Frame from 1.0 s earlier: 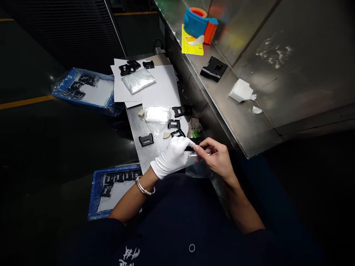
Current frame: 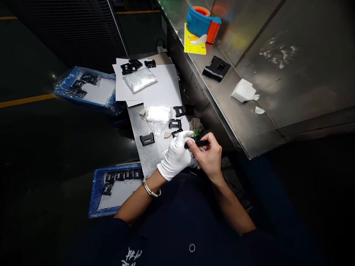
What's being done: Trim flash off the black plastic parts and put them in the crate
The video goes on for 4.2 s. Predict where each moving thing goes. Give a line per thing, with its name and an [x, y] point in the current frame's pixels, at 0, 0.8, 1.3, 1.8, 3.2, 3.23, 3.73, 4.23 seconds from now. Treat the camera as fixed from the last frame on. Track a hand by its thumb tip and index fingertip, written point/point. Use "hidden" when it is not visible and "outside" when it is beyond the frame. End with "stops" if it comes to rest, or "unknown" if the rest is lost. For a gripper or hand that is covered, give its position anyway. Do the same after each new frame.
black plastic part: [196, 143] [193, 140] [196, 141] [194, 140] [185, 141] [184, 141] [185, 143] [189, 147]
clear plastic bag: [195, 160] hidden hidden hidden [206, 153] [203, 153] [202, 165] [196, 161]
left hand: [191, 144]/[193, 132] [191, 141]/[191, 128] [192, 141]/[191, 126] [191, 141]/[190, 127] [188, 145]/[183, 129] [187, 145]/[182, 130] [186, 146]/[186, 140] [192, 147]/[190, 153]
right hand: [188, 142]/[201, 145] [189, 137]/[196, 140] [189, 139]/[199, 141] [189, 136]/[197, 140] [218, 136]/[208, 137] [218, 137]/[208, 139] [196, 173]/[200, 158] [206, 164]/[202, 151]

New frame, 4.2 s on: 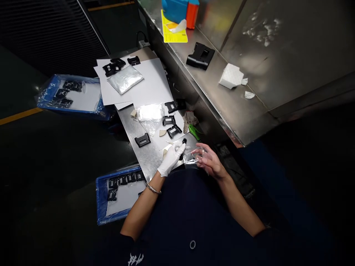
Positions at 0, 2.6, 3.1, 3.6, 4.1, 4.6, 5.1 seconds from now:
black plastic part: [184, 143] [182, 147] [184, 148] [177, 141] [173, 141] [181, 149] hidden
clear plastic bag: [191, 156] [187, 152] [185, 150] [182, 150] [183, 145] [189, 148] [184, 154]
left hand: [187, 142]/[185, 148] [187, 145]/[182, 143] [190, 145]/[185, 144] [178, 143]/[176, 141] [178, 145]/[174, 142] [183, 154]/[186, 148] unknown
right hand: [201, 157]/[197, 145] [188, 150]/[190, 152] [186, 149]/[188, 151] [184, 153]/[185, 156] [185, 148]/[189, 150] [189, 141]/[190, 147] [186, 149]/[186, 152]

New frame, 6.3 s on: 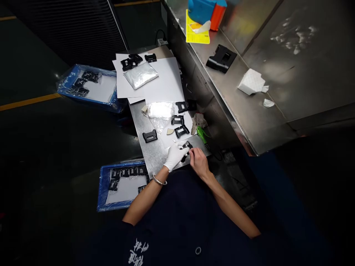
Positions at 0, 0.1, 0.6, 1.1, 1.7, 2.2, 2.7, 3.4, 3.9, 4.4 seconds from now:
black plastic part: [186, 151] [184, 154] [184, 148] [182, 145] [162, 162] [148, 184] [126, 192] [133, 195] [129, 196] [128, 196]
clear plastic bag: [187, 151] [187, 151] [185, 149] [183, 147] [163, 163] [148, 183] [126, 191] [133, 194] [129, 195] [128, 195]
left hand: [188, 148]/[186, 146] [187, 145]/[185, 145] [189, 151]/[189, 148] [186, 150]/[184, 147] [165, 165]/[163, 163] [146, 187]/[145, 185] unknown
right hand: [191, 152]/[189, 155] [191, 151]/[190, 155] [189, 149]/[188, 152] [187, 153]/[184, 156] [169, 167]/[170, 170] [161, 186]/[157, 189] [136, 196]/[134, 198] [141, 197]/[139, 198] [129, 199]/[133, 199] [127, 198]/[131, 197]

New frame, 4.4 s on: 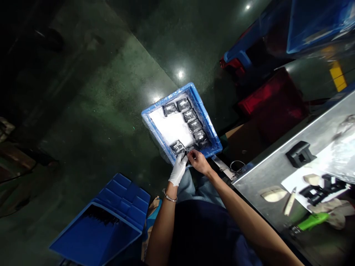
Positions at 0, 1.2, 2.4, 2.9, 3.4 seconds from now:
black plastic part: [188, 153] [188, 150] [182, 149] stops
clear plastic bag: [189, 151] [189, 148] [184, 150] [181, 146] [181, 147]
left hand: [189, 155]/[189, 154] [182, 150]/[184, 149] [182, 149]/[177, 148] [180, 149]/[173, 147] [184, 152]/[178, 151]

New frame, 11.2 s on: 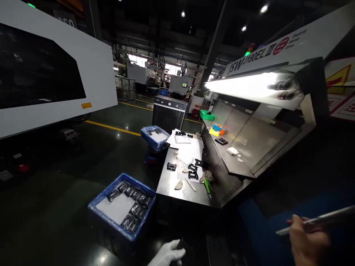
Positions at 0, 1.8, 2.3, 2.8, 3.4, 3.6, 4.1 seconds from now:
black plastic part: [183, 246] outside [181, 190] [172, 160] [175, 151] [177, 151] [184, 151]
slim trimming knife: [190, 185] [190, 185] [190, 185] [190, 185] [191, 179] [190, 167] [191, 156]
left hand: [187, 251]/[184, 249] outside [183, 194]/[182, 188] [175, 161]/[175, 160] [178, 151]/[177, 148] [180, 152]/[178, 149] [186, 152]/[186, 150]

